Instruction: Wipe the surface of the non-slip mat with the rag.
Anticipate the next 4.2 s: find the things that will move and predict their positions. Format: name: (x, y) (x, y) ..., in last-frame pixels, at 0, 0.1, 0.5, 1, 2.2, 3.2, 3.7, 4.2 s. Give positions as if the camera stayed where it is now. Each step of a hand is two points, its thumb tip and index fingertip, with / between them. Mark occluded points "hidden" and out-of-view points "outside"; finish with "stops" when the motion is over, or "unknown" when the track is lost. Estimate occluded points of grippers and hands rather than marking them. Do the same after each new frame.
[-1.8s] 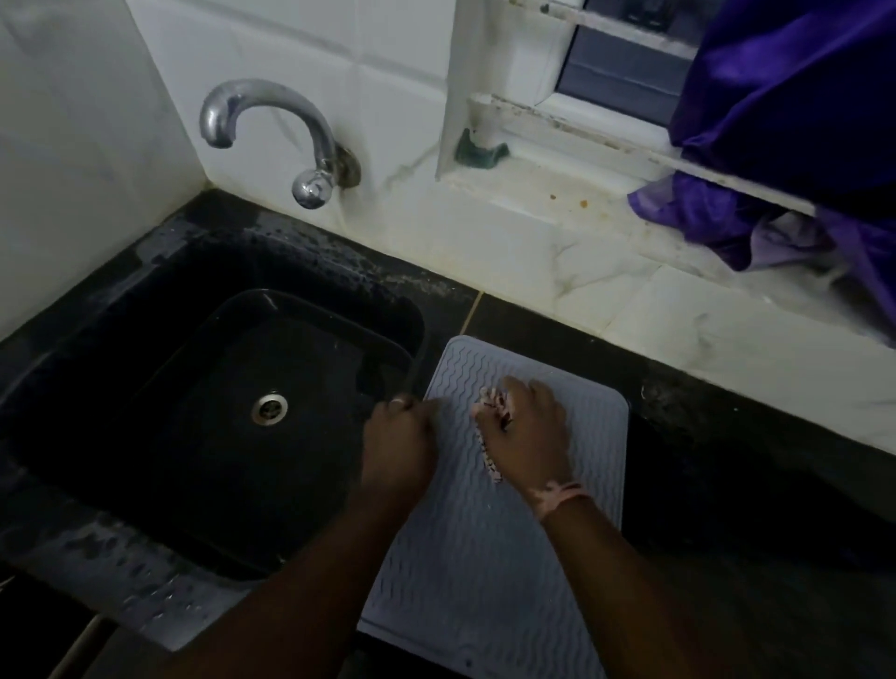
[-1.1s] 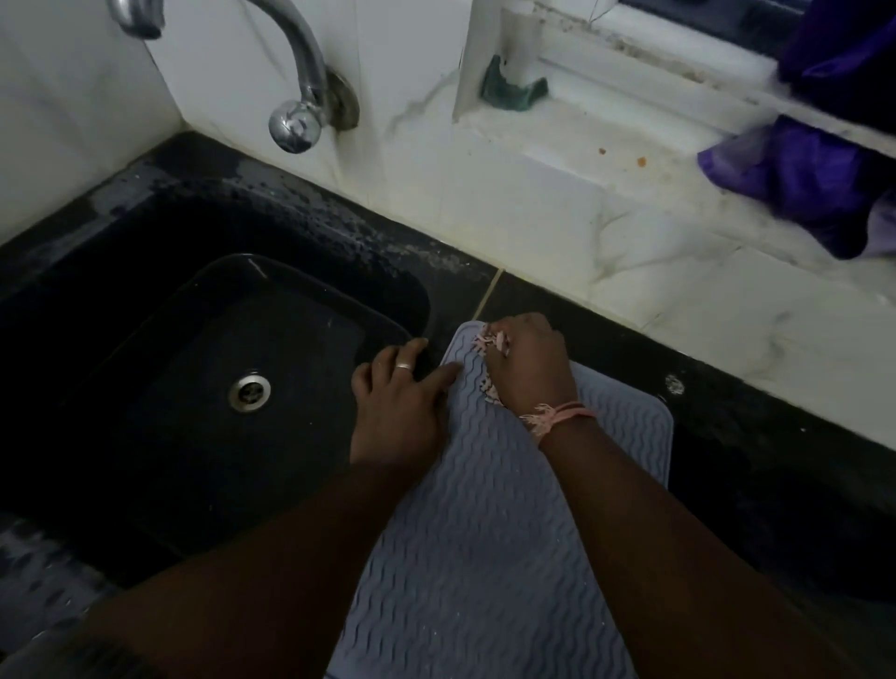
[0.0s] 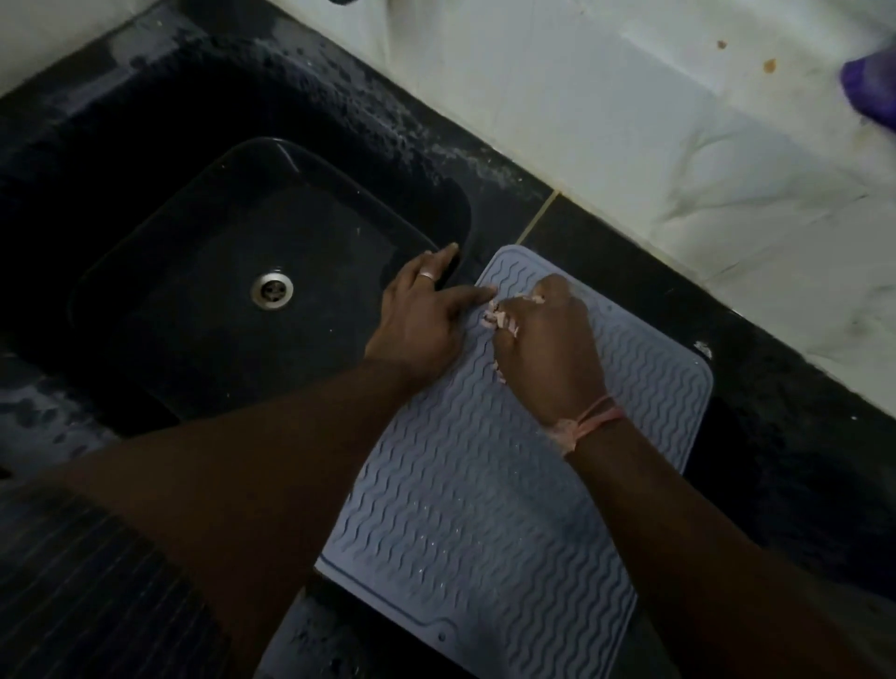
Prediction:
pink checkered rag: (501, 325) (485, 356) (501, 327) (445, 390) (440, 387) (378, 481) (425, 458) (339, 611)
left hand: (467, 315)/(491, 292) (473, 314)/(493, 294) (464, 316)/(492, 298) (409, 380)/(421, 355) (372, 429)/(390, 407) (320, 512)/(331, 470) (296, 567)/(311, 516) (293, 549)/(306, 511)
right hand: (504, 313)/(502, 316) (475, 352)/(473, 354) (505, 321)/(506, 324) (441, 405)/(439, 396) (438, 386)/(441, 385) (373, 484)/(375, 477) (424, 431)/(414, 418) (331, 577)/(324, 594)

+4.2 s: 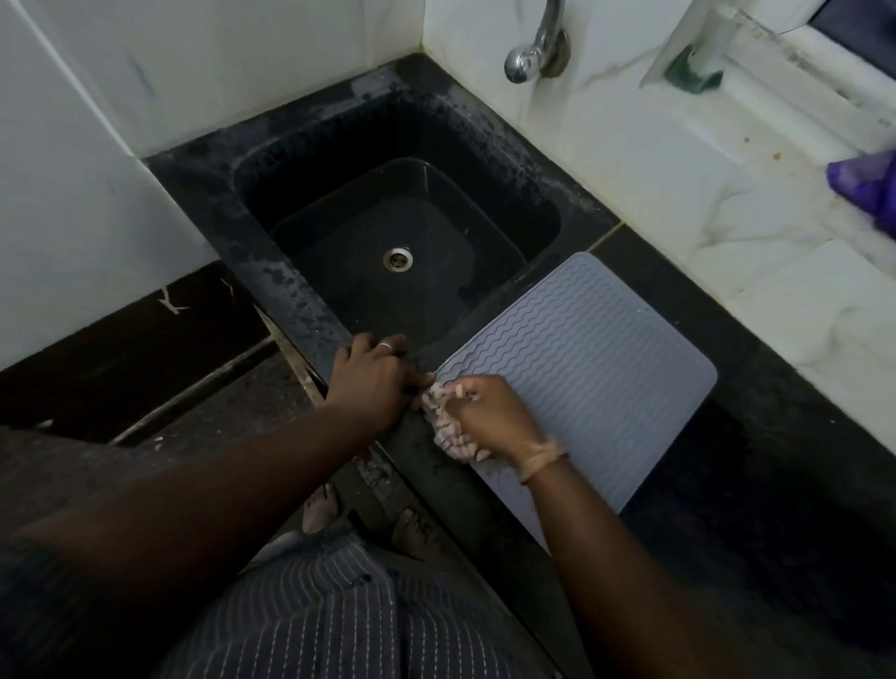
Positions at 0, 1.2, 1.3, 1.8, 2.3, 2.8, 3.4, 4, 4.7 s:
pink checkered rag: (452, 423) (480, 400) (518, 369) (498, 393) (505, 383) (549, 333) (579, 297) (599, 279) (548, 331)
left hand: (425, 387)/(432, 371) (444, 391)/(448, 381) (443, 391)/(445, 379) (445, 396)/(446, 396) (478, 385)/(494, 355) (489, 382)/(506, 317) (492, 388)/(510, 324) (489, 397)/(528, 319) (491, 397)/(527, 321)
right hand: (452, 401)/(444, 411) (491, 400)/(482, 403) (517, 366)/(517, 372) (508, 387)/(498, 388) (514, 382)/(500, 376) (550, 333)/(546, 331) (584, 300)/(579, 295) (608, 291)/(602, 273) (543, 330)/(542, 333)

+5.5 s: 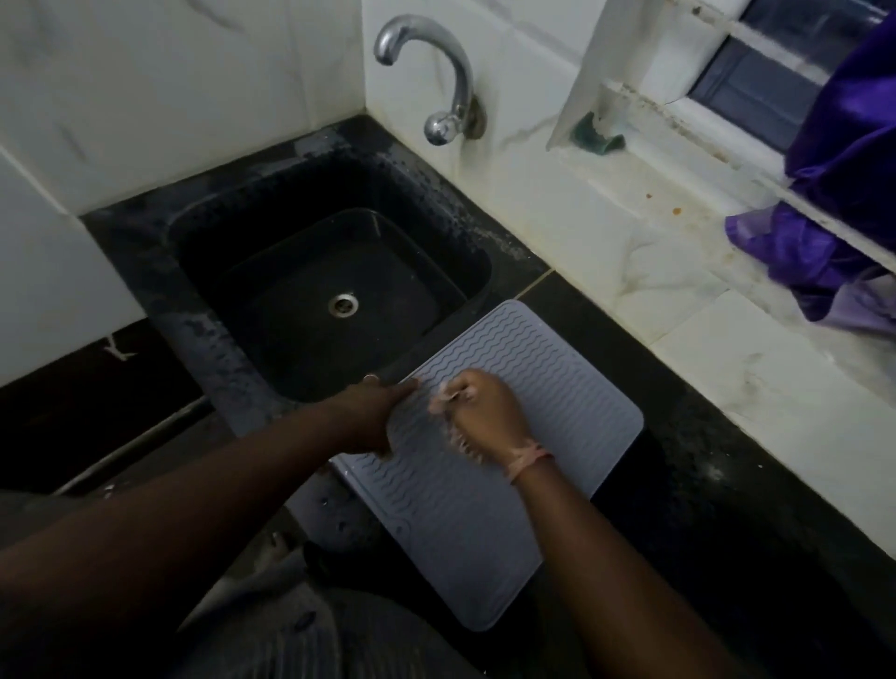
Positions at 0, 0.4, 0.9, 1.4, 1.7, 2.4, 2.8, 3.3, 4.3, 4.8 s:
pink checkered rag: (452, 413) (460, 371) (402, 428) (398, 473) (362, 474) (377, 476) (443, 430) (384, 466) (477, 379) (382, 453)
left hand: (387, 461)/(416, 378) (349, 474)/(361, 427) (350, 449)/(357, 423) (343, 469)/(359, 428) (323, 475)/(341, 443) (337, 499)/(358, 448) (339, 498)/(357, 449) (366, 511)/(371, 446) (365, 506)/(372, 431) (363, 502)/(365, 426)
right hand: (443, 400)/(444, 406) (459, 397)/(477, 357) (410, 453)/(412, 416) (396, 484)/(389, 461) (360, 491)/(368, 462) (389, 497)/(369, 477) (459, 453)/(436, 429) (398, 496)/(377, 463) (488, 395)/(472, 373) (397, 483)/(374, 455)

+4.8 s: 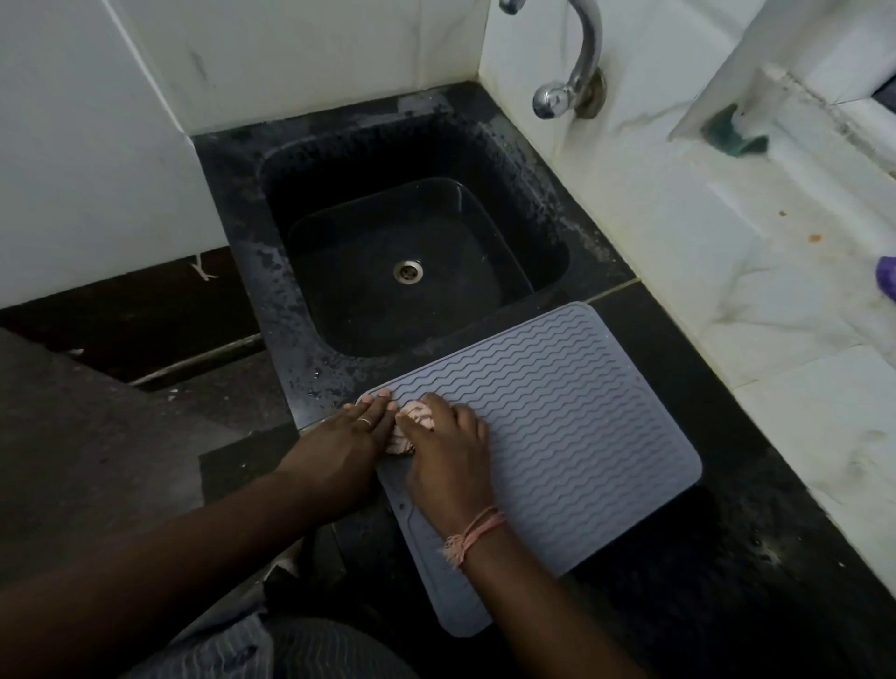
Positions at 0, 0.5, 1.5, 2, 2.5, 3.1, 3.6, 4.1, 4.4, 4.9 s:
pink checkered rag: (409, 424) (485, 377) (446, 408) (434, 404) (553, 363) (549, 382) (453, 426) (560, 358) (441, 436) (526, 412)
left hand: (378, 467)/(398, 393) (383, 440)/(413, 382) (388, 465)/(408, 392) (398, 431)/(425, 384) (394, 430)/(423, 383) (389, 432)/(435, 386) (407, 434)/(451, 387) (404, 429)/(452, 385) (395, 454)/(432, 402) (398, 427)/(421, 401)
right hand: (416, 458)/(401, 423) (485, 401)/(478, 370) (454, 436)/(439, 402) (442, 425)/(428, 394) (557, 379)/(555, 348) (552, 405)/(545, 375) (451, 449)/(444, 422) (558, 371)/(555, 351) (447, 463)/(430, 428) (526, 393)/(566, 368)

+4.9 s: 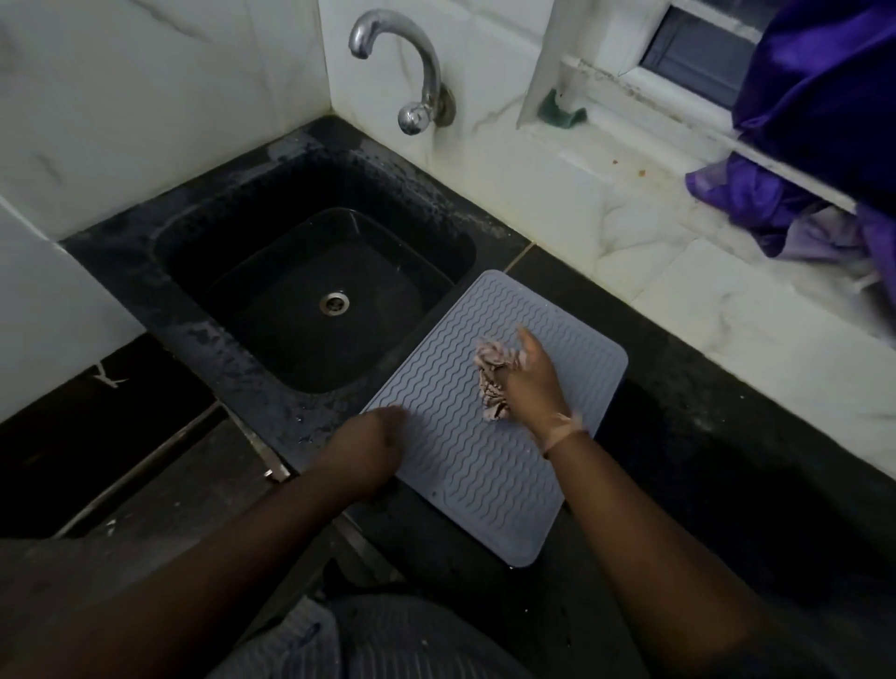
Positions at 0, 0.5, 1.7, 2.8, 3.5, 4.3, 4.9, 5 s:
pink checkered rag: (494, 378) (450, 446) (458, 477) (436, 462) (445, 440) (467, 406) (520, 404) (503, 429)
left hand: (397, 433)/(406, 405) (436, 451)/(443, 451) (447, 452)/(456, 439) (410, 452)/(415, 427) (425, 424)/(434, 400) (432, 411)/(449, 373) (447, 367)/(454, 350) (450, 362)/(456, 343)
right hand: (489, 363)/(510, 331) (506, 428)/(481, 416) (451, 493)/(449, 436) (432, 469)/(430, 453) (444, 444)/(439, 434) (466, 405)/(462, 396) (507, 376)/(506, 368) (497, 403)/(493, 392)

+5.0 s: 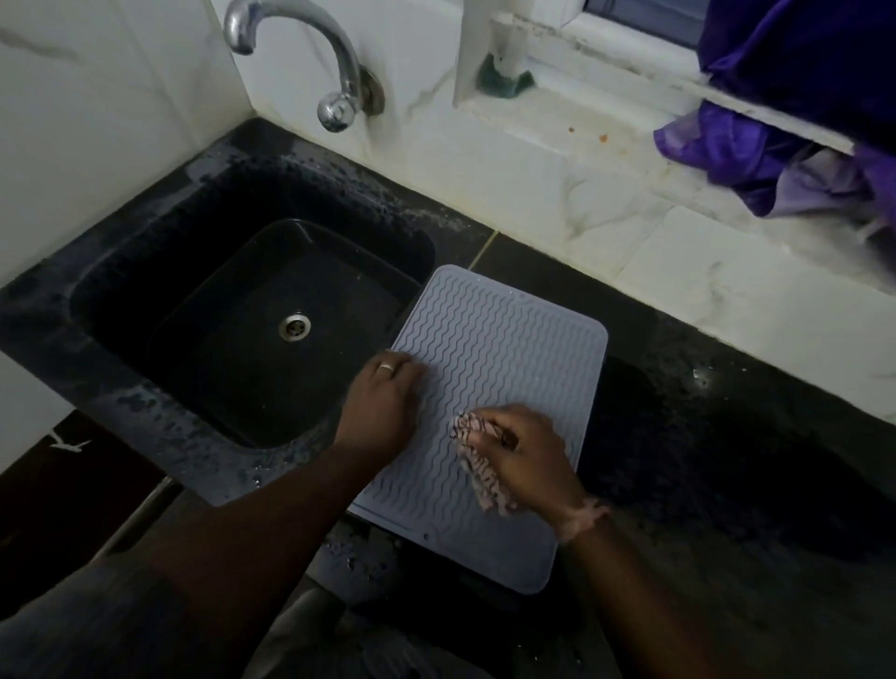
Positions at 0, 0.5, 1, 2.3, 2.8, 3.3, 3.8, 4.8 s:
pink checkered rag: (483, 459) (457, 432) (494, 340) (469, 380) (506, 296) (479, 323) (478, 367) (469, 433)
left hand: (417, 388)/(422, 364) (450, 385)/(442, 352) (444, 392)/(447, 351) (445, 392)/(450, 352) (446, 391)/(450, 350) (446, 388)/(449, 349) (439, 380)/(438, 345) (416, 385)/(442, 346)
right hand: (472, 432)/(468, 417) (461, 464)/(459, 410) (499, 361)/(496, 326) (476, 393)/(475, 363) (510, 317)/(507, 289) (488, 340)/(480, 309) (485, 376)/(469, 359) (468, 442)/(457, 423)

